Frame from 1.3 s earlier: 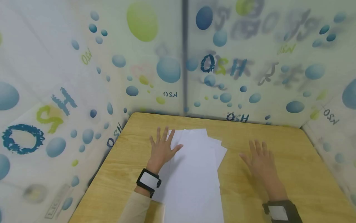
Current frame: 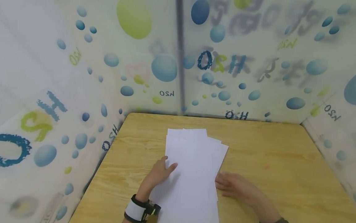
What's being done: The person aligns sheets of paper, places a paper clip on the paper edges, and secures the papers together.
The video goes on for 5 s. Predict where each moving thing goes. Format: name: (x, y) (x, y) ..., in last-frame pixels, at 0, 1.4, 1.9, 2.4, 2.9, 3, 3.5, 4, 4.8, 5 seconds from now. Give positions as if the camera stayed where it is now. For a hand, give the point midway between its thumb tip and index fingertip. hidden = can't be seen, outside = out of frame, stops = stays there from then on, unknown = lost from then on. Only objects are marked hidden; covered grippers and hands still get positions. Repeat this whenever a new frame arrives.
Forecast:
stack of white paper sheets: (191, 173) (191, 171) (191, 170) (190, 167) (191, 167) stops
left hand: (168, 161) (164, 167) (165, 151) (160, 149) (166, 152) (165, 151) (168, 152) (168, 149) stops
right hand: (219, 174) (221, 173) (219, 155) (220, 157) (217, 162) stops

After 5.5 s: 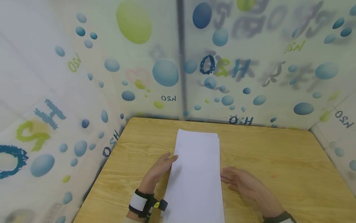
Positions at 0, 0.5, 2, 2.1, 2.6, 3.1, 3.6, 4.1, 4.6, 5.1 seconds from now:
stack of white paper sheets: (196, 175) (196, 174) (202, 162) (205, 159) (215, 137) (221, 125) (223, 124) (222, 128) (220, 132) (220, 134)
left hand: (171, 155) (172, 157) (183, 147) (184, 144) (193, 131) (196, 129) (198, 130) (198, 133) (197, 137) (196, 138)
right hand: (221, 169) (221, 169) (226, 157) (228, 152) (233, 135) (238, 132) (237, 134) (235, 140) (233, 143) (232, 146)

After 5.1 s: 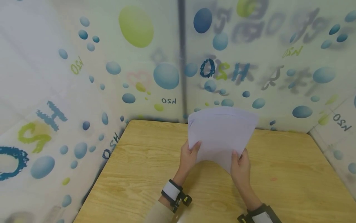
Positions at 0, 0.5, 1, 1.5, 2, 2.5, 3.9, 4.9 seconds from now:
stack of white paper sheets: (220, 136) (218, 139) (219, 142) (220, 143) (221, 145) (220, 143) (218, 158) (215, 176)
left hand: (197, 141) (196, 139) (193, 133) (194, 131) (193, 129) (192, 129) (191, 135) (192, 149)
right hand: (232, 148) (235, 147) (241, 142) (244, 138) (247, 137) (246, 136) (246, 141) (236, 151)

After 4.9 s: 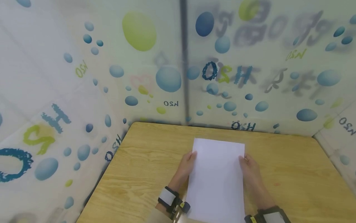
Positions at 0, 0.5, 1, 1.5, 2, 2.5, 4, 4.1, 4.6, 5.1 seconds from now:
stack of white paper sheets: (217, 180) (216, 185) stops
right hand: (239, 155) (235, 159) (236, 161) (250, 165) (279, 171) (277, 184) unknown

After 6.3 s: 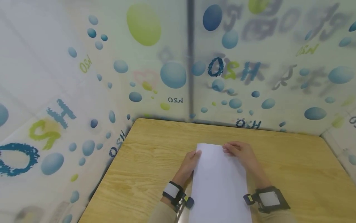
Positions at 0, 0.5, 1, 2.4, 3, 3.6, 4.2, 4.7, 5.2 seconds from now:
small pink paper clip: (224, 147) (213, 143) (208, 143) (200, 143) stops
right hand: (223, 145) (212, 142) (207, 141) (199, 139) (199, 139) (198, 141) stops

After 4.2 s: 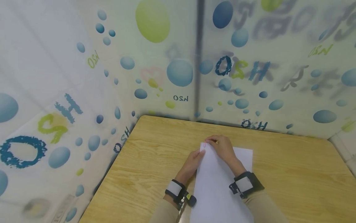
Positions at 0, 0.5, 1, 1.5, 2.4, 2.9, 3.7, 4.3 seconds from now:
right hand: (204, 140) (204, 141) (204, 142) (204, 142) (204, 143) (204, 144) (214, 147) (245, 152)

